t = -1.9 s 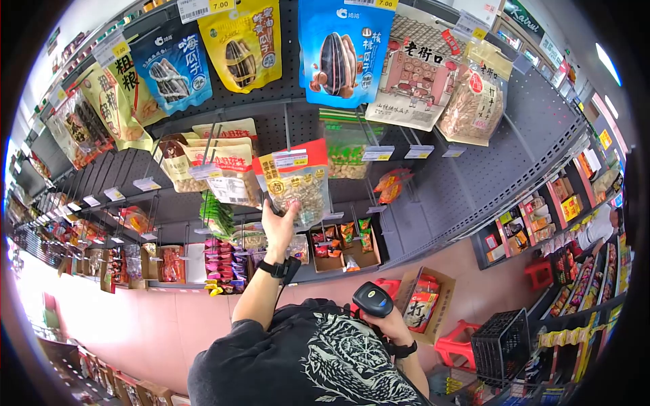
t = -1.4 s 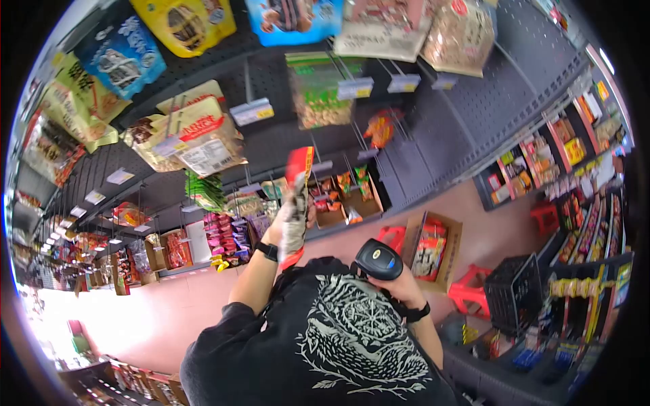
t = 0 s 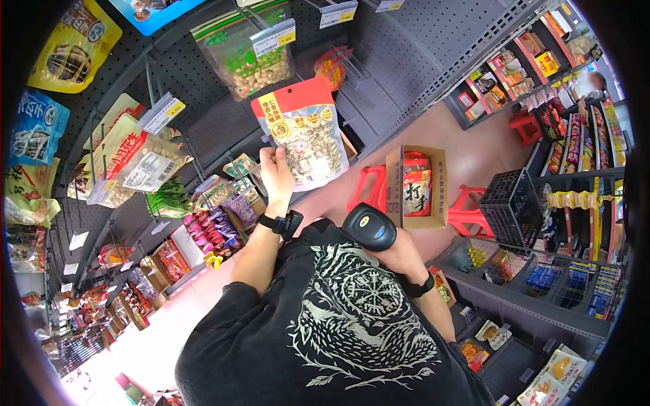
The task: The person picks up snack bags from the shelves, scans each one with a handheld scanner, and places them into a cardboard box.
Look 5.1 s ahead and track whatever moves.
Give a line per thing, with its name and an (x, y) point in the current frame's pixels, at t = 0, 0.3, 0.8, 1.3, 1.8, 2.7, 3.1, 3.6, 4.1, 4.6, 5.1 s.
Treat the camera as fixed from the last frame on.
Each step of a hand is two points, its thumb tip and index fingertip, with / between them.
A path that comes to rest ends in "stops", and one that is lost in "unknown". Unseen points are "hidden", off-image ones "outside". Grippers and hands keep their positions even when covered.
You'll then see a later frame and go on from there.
black handheld barcode scanner: (370, 227) (378, 221) (383, 218) (378, 220) (380, 218) (458, 234) (460, 210) (440, 203) (433, 213) (418, 193) (425, 210)
red-topped sunflower seed bag: (303, 135) (303, 132) (307, 132) (300, 133) (301, 132) (419, 177) (416, 188) (420, 198) (434, 160) (429, 160) (432, 166)
red-topped sunflower seed bag: (416, 186) (416, 186) (416, 186) (416, 186) (416, 186) (416, 186) hidden hidden hidden (434, 145) (434, 150)
red plastic bag: hidden hidden hidden hidden hidden (423, 159) (423, 159) (423, 159) (423, 159) (428, 199) (441, 188)
left hand: (279, 147)/(279, 153) (285, 148)/(285, 146) (296, 152)/(297, 148) (293, 156)/(293, 151) (292, 158)/(291, 154) (415, 180)/(412, 173) (414, 189)/(408, 185) (418, 192)/(409, 188) (428, 152)/(423, 152) (422, 154)/(421, 153) (424, 159)/(423, 158)
right hand: (365, 250)/(367, 229) (369, 242)/(373, 226) (374, 239)/(378, 224) (370, 241)/(373, 224) (370, 238)/(375, 221) (450, 236)/(449, 234) (455, 214)/(452, 215) (437, 209)/(438, 207) (434, 219)/(434, 209) (424, 204)/(421, 197) (434, 218)/(430, 209)

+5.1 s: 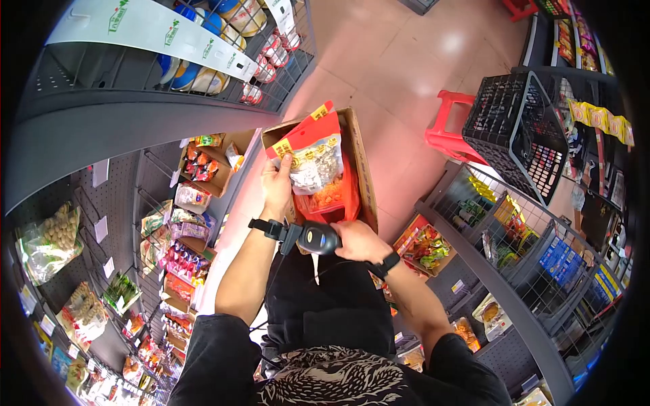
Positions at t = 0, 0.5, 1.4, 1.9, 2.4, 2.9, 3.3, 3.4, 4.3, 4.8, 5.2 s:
black handheld barcode scanner: (318, 239) (343, 245) (328, 249) (340, 229) (335, 242) (343, 241) (365, 243) (357, 237) (353, 250) (367, 241) (369, 230)
red-topped sunflower seed bag: (312, 155) (332, 204) (328, 198) stops
red-topped sunflower seed bag: (310, 120) (313, 128) (319, 143) hidden hidden hidden hidden hidden hidden hidden hidden
red plastic bag: (330, 203) (334, 188) (331, 213) (323, 183) (315, 202) (325, 203) (325, 205) (322, 204) (312, 212) (315, 210) (320, 197)
open cardboard box: (321, 175) (321, 175) (321, 175) (321, 175) (319, 195) stops
left hand: (287, 156)/(289, 150) (313, 209)/(306, 203) (309, 191)/(310, 169) (310, 232)/(308, 228) (307, 156)/(293, 146) (321, 161)/(320, 165) (303, 193)/(303, 192) (308, 190)/(310, 186) (281, 213)/(282, 220) (317, 246)/(314, 235) (354, 246)/(340, 230)
right hand: (336, 247)/(331, 230) (347, 258)/(347, 240) (336, 260)/(334, 244) (352, 247)/(349, 231) (344, 257)/(338, 240) (344, 258)/(343, 238) (363, 264)/(362, 246) (357, 260)/(357, 242) (365, 269)/(366, 263) (366, 266)/(361, 254) (360, 249)/(357, 237)

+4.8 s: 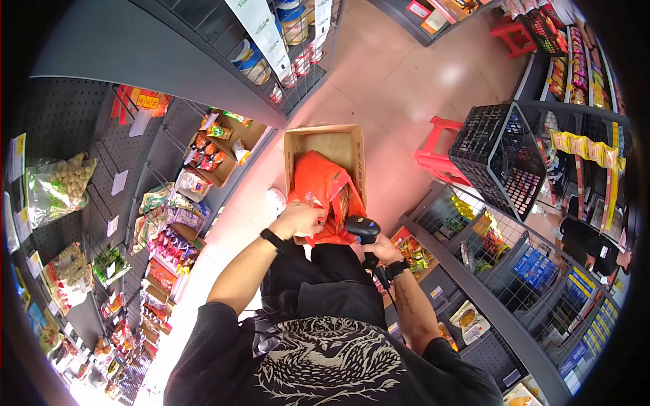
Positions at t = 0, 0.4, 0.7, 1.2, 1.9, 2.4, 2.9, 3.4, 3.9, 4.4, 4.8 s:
black handheld barcode scanner: (363, 229) (365, 219) (368, 214) (379, 210) (341, 213) (342, 231) (376, 224) (367, 212) (371, 232) (241, 326) (150, 346)
red-topped sunflower seed bag: (328, 194) (328, 194) (328, 194) (328, 194) (328, 194) (328, 194) (328, 194) (310, 205) (307, 227) (199, 324) (159, 293)
red plastic bag: (323, 195) (326, 187) (327, 187) (333, 183) (327, 190) stops
left hand: (321, 227)/(318, 218) (349, 236)/(339, 220) (338, 233)/(339, 222) (338, 205)/(334, 202) (309, 175)/(308, 164) (303, 195)/(302, 189) (295, 198)/(286, 189) (292, 195)/(291, 181) (298, 236)/(309, 236) (135, 370)/(141, 363) (149, 352)/(137, 332)
right hand: (360, 251)/(356, 241) (356, 234)/(354, 225) (358, 229)/(354, 220) (366, 224)/(363, 212) (341, 234)/(337, 224) (350, 251)/(342, 240) (371, 244)/(373, 241) (361, 234)/(360, 223) (354, 258)/(355, 241) (225, 329)/(218, 314) (155, 352)/(144, 336)

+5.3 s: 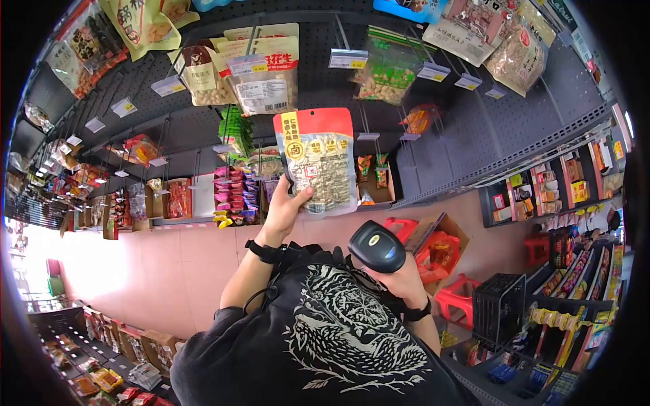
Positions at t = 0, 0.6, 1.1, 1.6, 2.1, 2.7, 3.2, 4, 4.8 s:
black handheld barcode scanner: (377, 248) (380, 250) (373, 255) (409, 239) (414, 240) (421, 242) (417, 253) (413, 254) (468, 299)
red-topped sunflower seed bag: (317, 162) (299, 157) (300, 163) (335, 174) (406, 233) (337, 152) (336, 108) (332, 66) (329, 56)
left hand: (312, 190)/(305, 171) (311, 186)/(304, 167) (292, 180)/(294, 170) (328, 190)/(326, 181) (374, 243)/(372, 198) (324, 178)/(320, 165) (321, 130)/(313, 121) (324, 81)/(309, 80) (434, 253)/(434, 251)
right hand: (367, 269)/(369, 251) (371, 273)/(374, 255) (368, 278)/(370, 259) (385, 254)/(392, 243) (419, 245)/(400, 225) (399, 254)/(400, 246) (396, 265)/(401, 252) (393, 265)/(398, 257) (459, 300)/(458, 297)

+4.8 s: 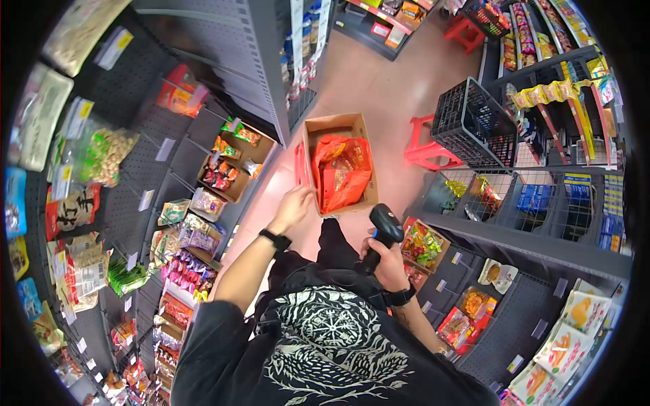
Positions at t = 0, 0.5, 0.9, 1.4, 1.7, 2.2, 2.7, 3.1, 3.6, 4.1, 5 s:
black handheld barcode scanner: (385, 225) (431, 207) (418, 183) (278, 228) (215, 279) (210, 328) (209, 327) (211, 316) (197, 313) (211, 285) (232, 278)
red-topped sunflower seed bag: hidden hidden (345, 164) (222, 285) (165, 308) (129, 302) (129, 304) (135, 293) (219, 344) (186, 320) (98, 253)
left hand: (311, 196)/(312, 190) (334, 189)/(324, 187) (323, 176)/(316, 175) (162, 286)/(169, 269) (163, 342)/(161, 308) (138, 316)/(131, 304) (138, 318)/(134, 305) (143, 309)/(140, 297) (206, 321)/(224, 307) (185, 342)/(173, 318) (112, 275)/(106, 267)
right hand: (371, 241)/(370, 233) (417, 219)/(417, 212) (405, 198)/(404, 188) (285, 269)/(260, 246) (221, 306)/(207, 282) (223, 344)/(212, 329) (221, 342)/(212, 329) (221, 330)/(214, 319) (209, 337)/(192, 312) (207, 299)/(204, 281) (232, 295)/(230, 278)

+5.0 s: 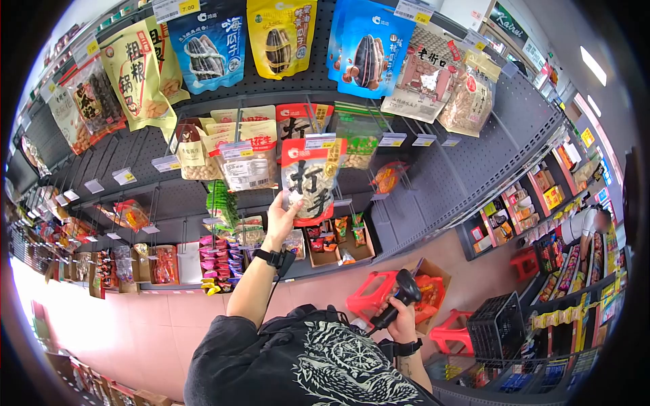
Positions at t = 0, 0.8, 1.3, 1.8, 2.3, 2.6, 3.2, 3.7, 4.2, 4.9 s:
black handheld barcode scanner: (405, 289) (403, 287) (401, 288) (427, 306) (454, 327) (470, 338) (479, 321) (466, 277) (400, 279) (394, 282)
red-topped sunflower seed bag: (310, 181) (310, 183) (311, 161) (301, 137) stops
clear snack bag with red trim and yellow label: hidden hidden hidden hidden (435, 295) (429, 289) (452, 283) (477, 254) (359, 281) (344, 220)
left hand: (302, 202)/(297, 191) (299, 203)/(297, 193) (303, 178)/(300, 173) (318, 220)/(314, 214) (414, 307)/(412, 305) (416, 302)/(414, 290) (438, 293)/(437, 292) (467, 260)/(461, 257) (341, 250)/(338, 251) (335, 253)/(328, 234)
right hand: (392, 300)/(396, 290) (390, 298)/(393, 289) (388, 299)/(391, 292) (415, 312)/(415, 309) (446, 327)/(445, 326) (463, 337)/(462, 337) (471, 324)/(470, 323) (457, 287)/(457, 278) (405, 297)/(385, 281) (380, 296)/(380, 289)

